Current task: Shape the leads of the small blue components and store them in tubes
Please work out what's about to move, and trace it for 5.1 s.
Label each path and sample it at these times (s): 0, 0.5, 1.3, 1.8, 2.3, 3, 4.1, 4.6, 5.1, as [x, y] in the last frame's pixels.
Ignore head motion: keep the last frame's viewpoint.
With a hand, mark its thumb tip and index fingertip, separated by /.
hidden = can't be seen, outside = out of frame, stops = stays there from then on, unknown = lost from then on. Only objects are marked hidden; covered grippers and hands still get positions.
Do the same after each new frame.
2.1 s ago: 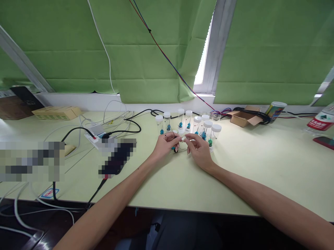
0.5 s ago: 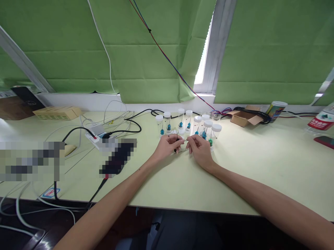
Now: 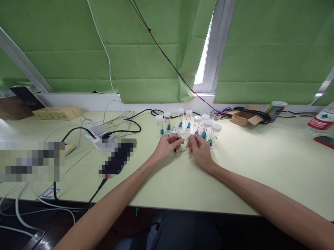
right hand: [190, 136]/[189, 143] [190, 135]/[191, 146] [188, 138]/[187, 136] [187, 139]/[186, 137] [187, 138]/[187, 144] [186, 138]/[187, 145] [186, 140]/[186, 141] [187, 138]/[188, 145] [188, 137]/[190, 147]

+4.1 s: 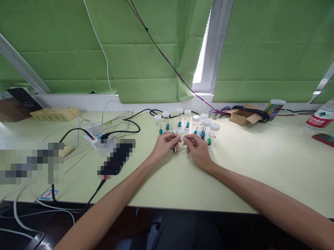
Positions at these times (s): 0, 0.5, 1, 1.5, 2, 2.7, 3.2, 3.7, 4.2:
right hand: [184, 139]/[184, 141] [186, 137]/[187, 145] [187, 136]/[189, 147] [186, 137]/[188, 145] [186, 138]/[186, 141] [186, 138]/[185, 143] [185, 137]/[186, 144] [185, 137]/[186, 145] [185, 137]/[186, 147]

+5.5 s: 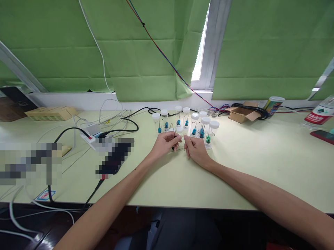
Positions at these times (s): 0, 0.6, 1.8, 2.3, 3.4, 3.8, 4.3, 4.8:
right hand: [184, 135]/[186, 150] [183, 138]/[184, 137] [185, 135]/[188, 142] [186, 137]/[186, 134] [186, 136]/[185, 138] [185, 136]/[187, 142] stops

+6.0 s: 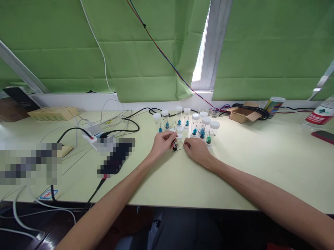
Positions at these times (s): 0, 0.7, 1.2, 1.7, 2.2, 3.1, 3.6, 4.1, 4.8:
left hand: [179, 132]/[178, 139] [179, 134]/[178, 137] [178, 132]/[172, 131] [176, 130]/[170, 129] [175, 130]/[170, 129] [171, 127]/[166, 128] [168, 124]/[164, 127] [167, 125]/[165, 127] [171, 126]/[169, 129]
right hand: [186, 144]/[185, 148] [185, 143]/[184, 146] [181, 145]/[178, 144] [175, 150]/[171, 148] [174, 153]/[169, 147] [174, 153]/[171, 147] [175, 152]/[172, 146] [175, 151]/[174, 147] [174, 156]/[168, 151]

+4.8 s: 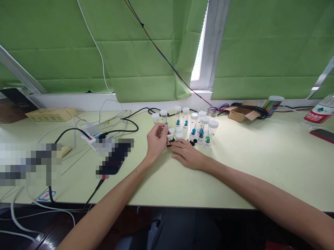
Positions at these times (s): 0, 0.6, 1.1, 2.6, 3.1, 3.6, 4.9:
small blue component with wire leads: [170, 142] [172, 140] [174, 141] [176, 142] stops
left hand: [169, 126]/[168, 129] [172, 127]/[171, 133] [175, 130]/[173, 134] [177, 135]/[175, 127] [177, 135]/[169, 123] [178, 135]/[171, 126] [180, 134]/[179, 140]
right hand: [173, 156]/[167, 151] [173, 154]/[171, 157] [174, 154]/[170, 155] [176, 152]/[174, 154] [177, 148]/[173, 150] [177, 147]/[172, 149] [178, 145]/[174, 144]

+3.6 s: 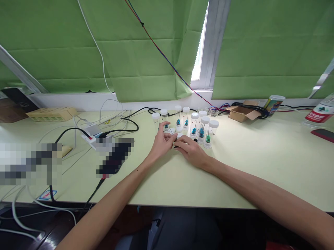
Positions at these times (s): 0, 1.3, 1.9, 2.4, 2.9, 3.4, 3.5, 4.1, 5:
left hand: [178, 134]/[172, 125] [180, 134]/[179, 140] [181, 135]/[179, 139] [180, 135]/[180, 139] [180, 136]/[180, 140] [180, 135]/[180, 140] [180, 135]/[180, 140] [182, 136]/[179, 139] [180, 137]/[180, 137]
right hand: [177, 147]/[172, 148] [179, 145]/[174, 144] [179, 144]/[175, 143] [179, 144]/[175, 144] [178, 145]/[175, 145] [178, 145]/[175, 146] [178, 145]/[175, 145] [180, 143]/[176, 144] [181, 143]/[176, 142]

